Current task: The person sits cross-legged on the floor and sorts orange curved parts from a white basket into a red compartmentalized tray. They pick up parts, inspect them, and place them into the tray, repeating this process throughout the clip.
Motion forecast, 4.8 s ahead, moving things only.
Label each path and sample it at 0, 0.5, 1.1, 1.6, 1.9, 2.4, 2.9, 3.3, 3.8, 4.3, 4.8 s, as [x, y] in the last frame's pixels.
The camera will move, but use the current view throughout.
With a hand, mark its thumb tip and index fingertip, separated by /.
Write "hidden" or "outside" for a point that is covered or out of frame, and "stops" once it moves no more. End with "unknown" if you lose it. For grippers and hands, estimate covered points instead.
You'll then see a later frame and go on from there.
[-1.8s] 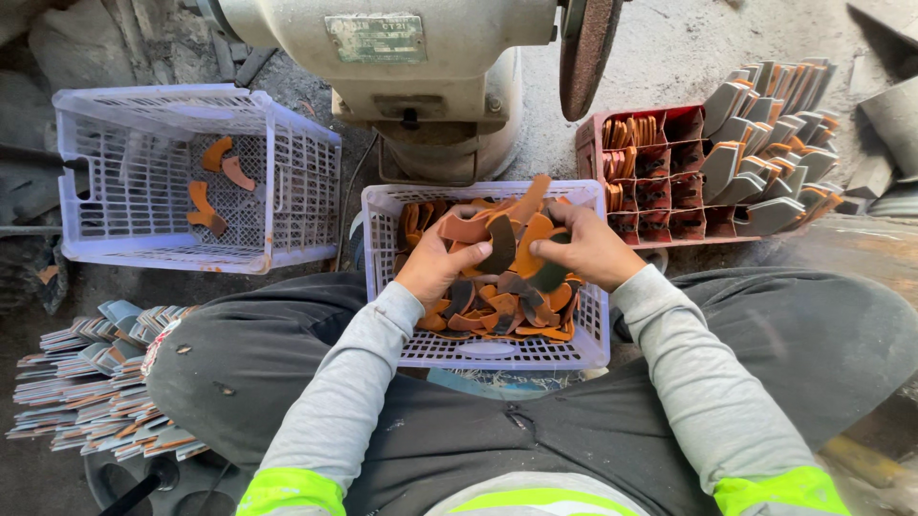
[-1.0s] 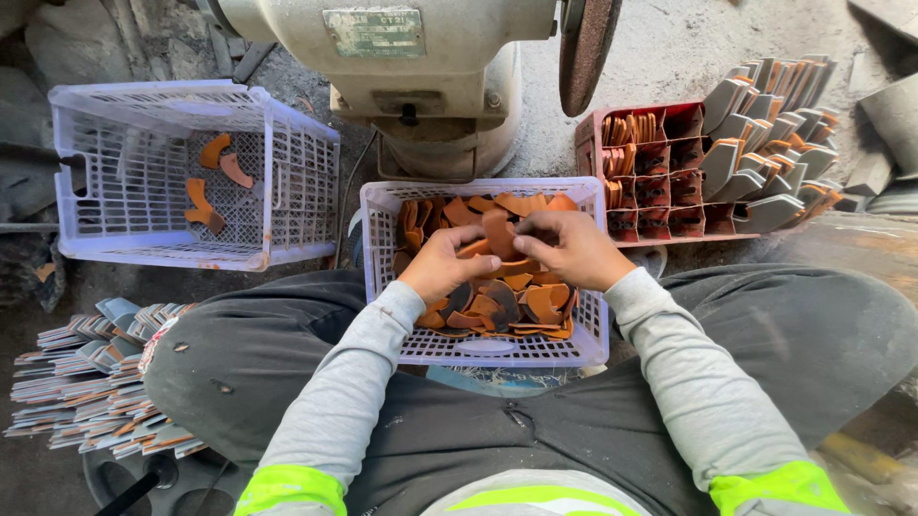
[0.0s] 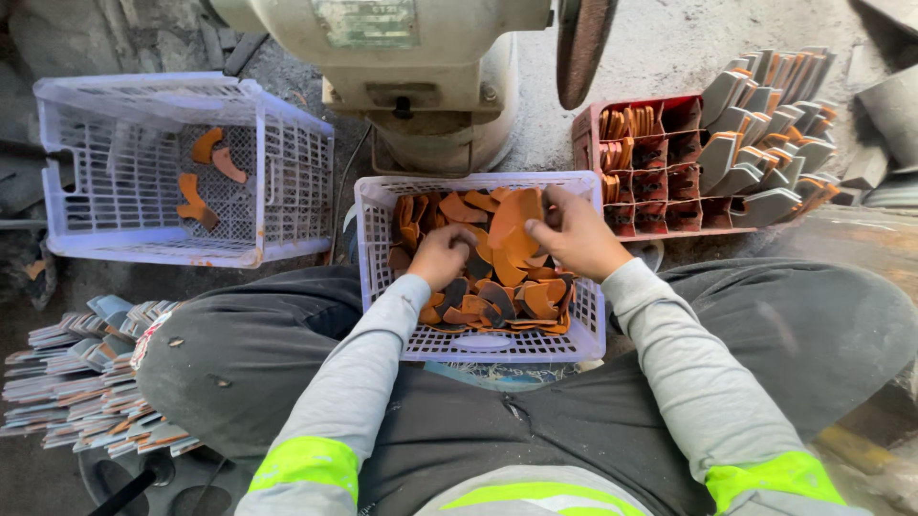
small stack of orange curved parts: [512, 219] [527, 213] [544, 205] [542, 196] [539, 197] [482, 212] [474, 253] [471, 248] [485, 230] [495, 220] [501, 217]
left hand: [469, 239]/[477, 236] [472, 251]/[474, 241] [514, 255]/[493, 242] [522, 241]/[512, 236] [535, 287]/[544, 272] [470, 208]/[471, 203] [450, 205]/[468, 200] [449, 193]/[470, 188] [463, 195]/[473, 185] [464, 200]/[475, 179] [464, 195]/[468, 177]
right hand: [532, 224]/[533, 210] [543, 246]/[540, 237] [549, 213]/[560, 207] [551, 204]/[553, 196] [553, 208]/[539, 187] [512, 242]/[524, 239] [495, 257]/[509, 250] [478, 285]/[487, 258] [499, 259]/[496, 230] [516, 243]/[502, 220] [541, 211]/[512, 208]

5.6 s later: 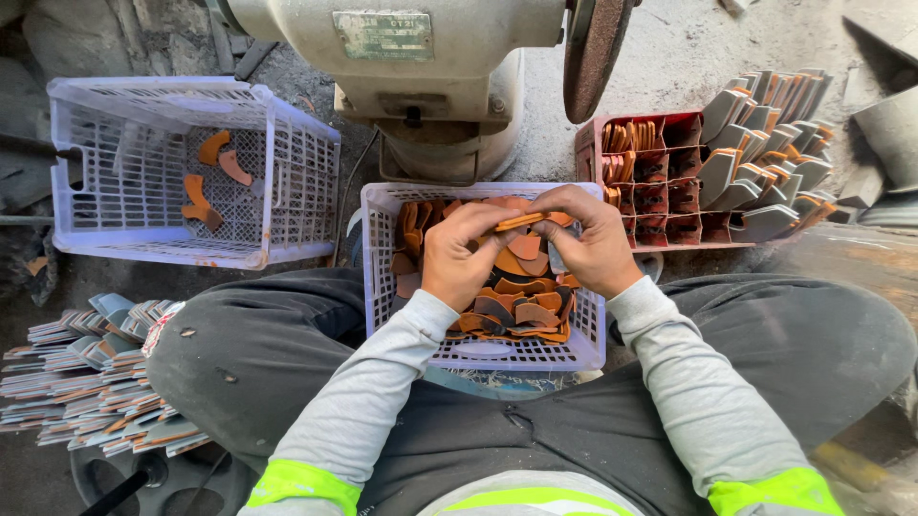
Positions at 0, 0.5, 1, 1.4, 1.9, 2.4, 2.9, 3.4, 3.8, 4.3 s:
small stack of orange curved parts: [519, 221] [517, 215] [511, 221] [509, 223] [515, 235] [674, 152] [641, 182] [636, 176] [623, 196] [617, 197]
left hand: [511, 234]/[514, 211] [507, 230]/[510, 210] [480, 212]/[488, 208] [481, 216]/[488, 218] [505, 236]/[506, 226] [512, 250]/[507, 231] [509, 268]/[505, 252] [508, 272]/[506, 259] [506, 277]/[504, 265] [507, 289]/[503, 269]
right hand: [537, 226]/[534, 210] [536, 229]/[535, 202] [560, 204]/[542, 194] [538, 226]/[524, 204] [532, 237]/[526, 219] [675, 150]/[686, 147] [640, 173]/[651, 172] [630, 172]/[644, 173] [620, 191]/[637, 186] [615, 183]/[636, 185]

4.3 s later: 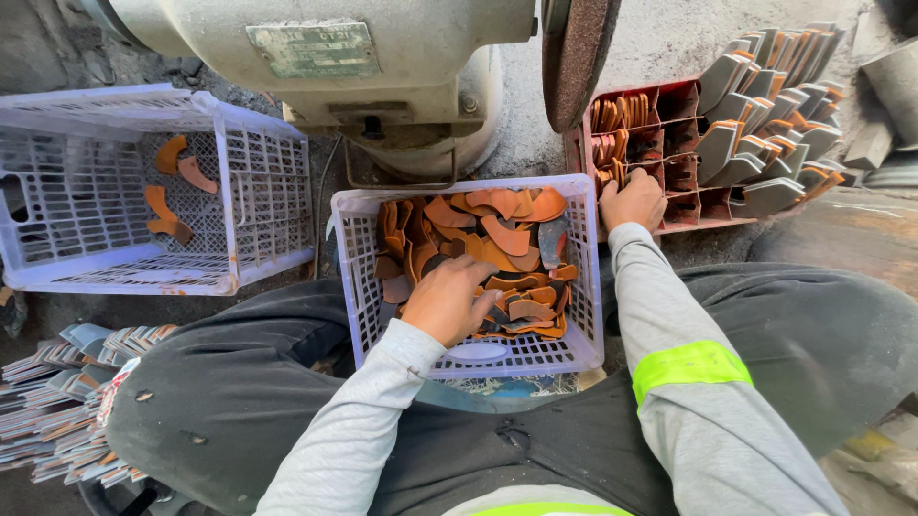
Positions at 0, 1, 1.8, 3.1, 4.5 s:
bunch of orange and dark curved parts: hidden hidden hidden [485, 264] [466, 237]
left hand: [497, 295]/[492, 272] [440, 241]/[429, 216] [438, 215]/[365, 183] [489, 263]/[505, 231] [457, 237]/[475, 215]
right hand: [606, 166]/[629, 167] [612, 153]/[625, 149] [528, 292]/[539, 271] [539, 251]/[541, 219] [537, 242]/[540, 201]

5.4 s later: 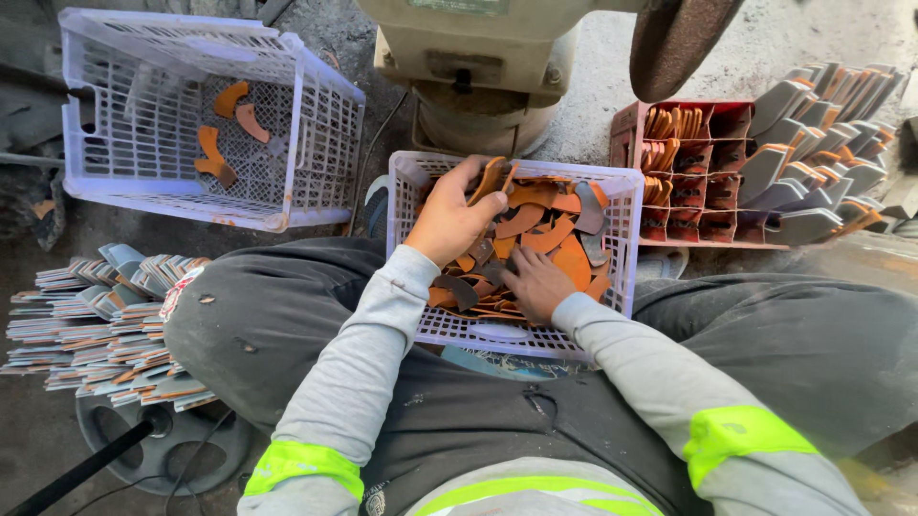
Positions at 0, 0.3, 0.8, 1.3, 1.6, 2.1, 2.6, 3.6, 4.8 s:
bunch of orange and dark curved parts: [492, 179] [470, 166] [471, 165] [472, 168] [475, 171] [475, 170] [477, 178] [482, 203] [471, 196]
left hand: [502, 198]/[506, 170] [484, 185]/[485, 157] [487, 190]/[488, 160] [490, 192]/[493, 164] [490, 193]/[489, 164] [489, 195]/[492, 165] [485, 196]/[486, 168] [482, 214]/[480, 184] [498, 226]/[494, 195]
right hand: [516, 291]/[498, 264] [528, 289]/[506, 249] [505, 261]/[494, 205] [510, 286]/[493, 240] [491, 263]/[484, 235] [502, 283]/[477, 245] [522, 282]/[500, 251] [584, 242]/[586, 209] [570, 249]/[552, 231]

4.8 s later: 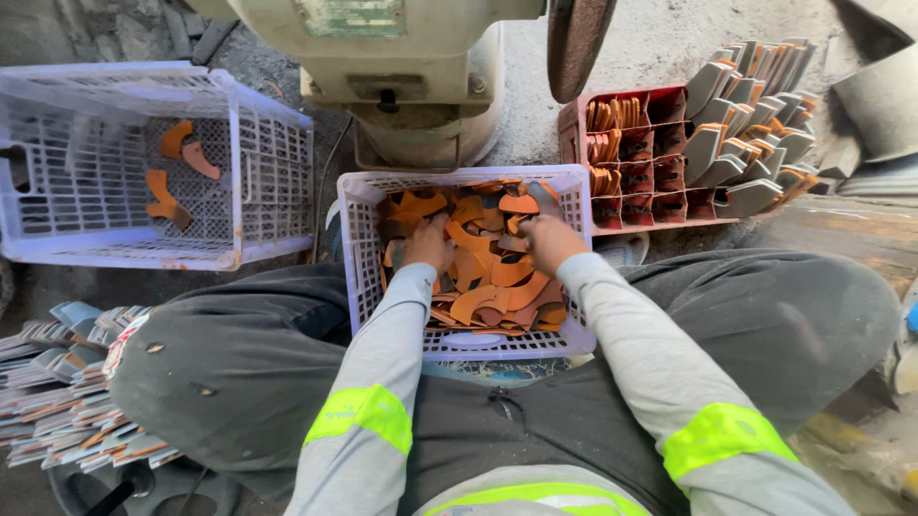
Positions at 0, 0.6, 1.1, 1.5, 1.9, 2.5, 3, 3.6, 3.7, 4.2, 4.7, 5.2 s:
handful of orange curved parts: hidden [466, 227] [495, 241] [487, 205] [467, 207] [516, 232] [499, 210] [491, 227] [492, 227] [489, 215] [472, 209] [392, 177]
left hand: [459, 235]/[451, 204] [473, 206]/[459, 191] [502, 259]/[508, 210] [475, 236]/[489, 224] [449, 220]/[485, 220] [490, 237]/[519, 239] [512, 243]/[490, 217] [482, 212]/[488, 203] [481, 210]/[487, 201] [477, 203]/[483, 196] [460, 189]/[473, 185] [354, 155]/[375, 146]
right hand: [532, 248]/[512, 233] [524, 253]/[510, 240] [528, 252]/[536, 250] [513, 266]/[514, 251] [524, 281]/[519, 260] [537, 218]/[533, 209] [522, 205]/[504, 207] [506, 227]/[500, 214] [513, 213]/[504, 205] [505, 216]/[505, 190] [502, 204]/[492, 183] [510, 225]/[510, 220]

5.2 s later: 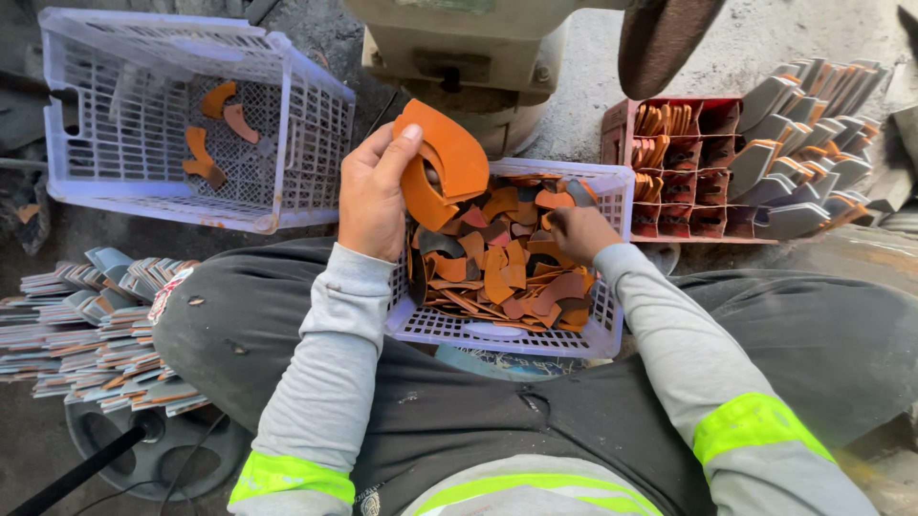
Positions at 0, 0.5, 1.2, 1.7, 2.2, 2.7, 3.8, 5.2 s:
handful of orange curved parts: [443, 158] [458, 167] [462, 169] [464, 171] [475, 183] [518, 222] [516, 208] [516, 217]
single orange curved part: hidden hidden hidden hidden [559, 215] [542, 217] [520, 211] [516, 217]
left hand: [410, 132]/[430, 124] [434, 140]/[451, 133] [441, 145]/[458, 138] [448, 146]/[464, 141] [463, 162]/[474, 155] [508, 195]/[525, 193] [508, 192]/[512, 180] [502, 179]/[528, 158]
right hand: [544, 220]/[544, 215] [491, 298]/[478, 250] [536, 252]/[530, 231] [475, 291]/[483, 246] [586, 206]/[583, 203] [554, 215]/[548, 203] [525, 239]/[530, 211] [562, 221]/[564, 207]

